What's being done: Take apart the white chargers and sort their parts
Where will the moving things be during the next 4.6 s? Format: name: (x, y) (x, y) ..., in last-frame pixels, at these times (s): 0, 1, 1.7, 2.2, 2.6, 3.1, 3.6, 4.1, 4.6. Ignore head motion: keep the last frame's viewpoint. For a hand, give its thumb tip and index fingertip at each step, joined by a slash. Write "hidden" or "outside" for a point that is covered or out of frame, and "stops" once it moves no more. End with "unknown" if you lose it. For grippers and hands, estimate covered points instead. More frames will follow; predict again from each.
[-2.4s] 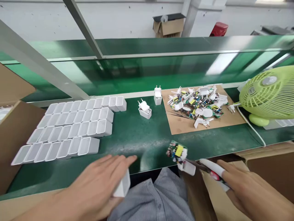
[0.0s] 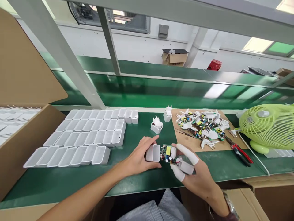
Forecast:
white charger casing: (153, 153) (154, 151) (155, 150) (159, 152) (161, 154) (163, 151) (162, 154) stops
circuit board with white plug cap: (169, 153) (162, 153) (163, 151) (163, 152) (159, 151) (161, 147) (158, 150) (157, 152) (156, 153)
left hand: (161, 167)/(160, 137) (159, 159)/(159, 137) (160, 159)/(159, 136) (159, 160)/(162, 139) (157, 154)/(161, 140) (157, 154)/(154, 131) (156, 152)/(156, 133) (153, 156)/(156, 136) (153, 157)/(155, 136)
right hand: (176, 161)/(176, 143) (168, 162)/(168, 145) (170, 160)/(170, 141) (168, 159)/(167, 144) (165, 163)/(163, 152) (169, 160)/(161, 150) (167, 161)/(161, 151) (165, 162)/(164, 151) (165, 163)/(164, 151)

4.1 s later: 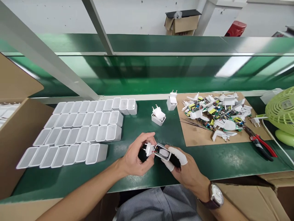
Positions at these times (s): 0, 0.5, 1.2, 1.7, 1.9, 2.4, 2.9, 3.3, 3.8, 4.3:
white charger casing: (162, 153) (163, 153) (162, 147) (163, 150) (162, 150) (167, 147) (168, 146) (169, 147) (179, 133) (180, 135)
circuit board with white plug cap: (157, 150) (157, 151) (164, 139) (163, 140) (163, 140) (163, 142) (166, 142) (169, 144) (182, 130) (183, 133)
white charger with loose plug cap: (158, 116) (158, 116) (158, 116) (158, 116) (158, 116) (158, 116) (158, 116) (158, 116) (155, 118) (152, 166)
left hand: (153, 155)/(155, 134) (153, 156)/(154, 134) (162, 163)/(153, 134) (166, 175)/(155, 144) (165, 175)/(156, 145) (163, 154)/(160, 135) (160, 149)/(169, 145) (166, 158)/(177, 153) (161, 127)/(151, 108) (159, 158)/(160, 152)
right hand: (167, 159)/(166, 149) (167, 160)/(166, 148) (167, 154)/(165, 143) (168, 152)/(161, 151) (167, 153)/(160, 151) (174, 157)/(169, 146) (173, 155)/(178, 140) (175, 156)/(175, 144) (182, 145)/(191, 130) (164, 192)/(148, 189)

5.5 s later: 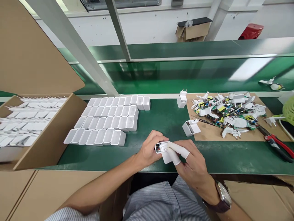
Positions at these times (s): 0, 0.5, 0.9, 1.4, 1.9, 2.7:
white charger with loose plug cap: (164, 149) (163, 142) (166, 141) (166, 139) (167, 144) (169, 140)
left hand: (170, 149)/(170, 140) (164, 146)/(169, 138) (164, 142)/(167, 135) (161, 141)/(158, 123) (171, 154)/(162, 131) (166, 144)/(169, 134)
right hand: (173, 151)/(168, 145) (175, 153)/(171, 144) (173, 149)/(169, 140) (173, 148)/(165, 139) (172, 140)/(165, 140) (173, 147)/(173, 140)

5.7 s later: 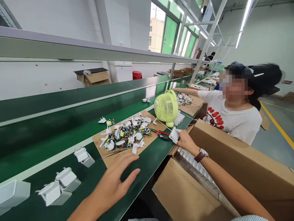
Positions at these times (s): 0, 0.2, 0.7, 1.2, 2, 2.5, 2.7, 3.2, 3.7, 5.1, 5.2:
white charger casing: hidden (165, 144) (155, 156) (154, 159) (149, 159) (149, 158) (155, 160) (152, 165) (152, 165) stops
circuit board with white plug cap: hidden hidden (155, 158) (153, 160) (148, 159) (148, 158) (153, 160) (149, 165) (150, 166) (147, 166) (147, 166)
circuit board with white plug cap: (107, 122) (107, 122) (107, 122) (107, 122) (107, 122) (107, 122) (107, 122) (61, 147) (97, 134) hidden hidden
circuit board with white plug cap: (146, 100) (146, 100) (146, 100) (146, 100) (146, 100) (146, 100) (146, 100) (146, 100) (146, 100) (107, 120) (110, 122)
left hand: (135, 170)/(138, 158) (154, 164)/(150, 146) (150, 167)/(153, 163) (148, 167)/(151, 162) (139, 157)/(145, 154) (141, 155)/(144, 145) (128, 147)/(130, 139) (71, 149)/(67, 147) (90, 124)/(93, 119) (111, 120)/(110, 118) (109, 119)/(108, 117)

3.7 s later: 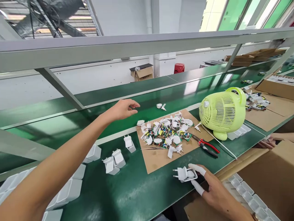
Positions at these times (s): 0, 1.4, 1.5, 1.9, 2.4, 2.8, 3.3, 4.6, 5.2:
red and black pliers: (204, 144) (204, 144) (204, 144) (204, 144) (204, 144) (204, 144) (204, 144) (180, 210) outside
white charger casing: (189, 175) (187, 174) (186, 174) (186, 172) (189, 174) (160, 212) (137, 208) (128, 210) outside
circuit board with white plug cap: (187, 174) (184, 173) (184, 173) (183, 172) (185, 173) outside outside (137, 220) outside
circuit board with white plug cap: (161, 106) (150, 109) (152, 112) (151, 112) (168, 125) hidden hidden hidden hidden
left hand: (137, 114)/(139, 109) (152, 111)/(151, 108) (151, 110)/(150, 108) (153, 112)/(152, 109) (165, 134)/(171, 126) outside/(169, 176) (138, 220)/(146, 195) (128, 220)/(135, 195) outside/(131, 209)

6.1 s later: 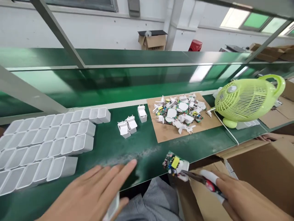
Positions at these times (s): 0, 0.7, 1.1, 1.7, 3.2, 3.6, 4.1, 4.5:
red and black pliers: (205, 182) (218, 140) (206, 123) (207, 131) stops
white charger casing: (113, 207) (137, 156) (134, 157) (128, 157) stops
circuit board with white plug cap: (175, 165) (148, 151) (145, 154) (140, 158) (135, 157) (134, 156) stops
left hand: (125, 186)/(134, 155) (148, 159)/(149, 144) unknown
right hand: (228, 195)/(208, 189) (218, 144)/(214, 139) (208, 127)/(208, 123) (147, 163)/(141, 148) (147, 166)/(138, 145) (145, 163)/(139, 141) (145, 162)/(135, 140) (147, 161)/(135, 138)

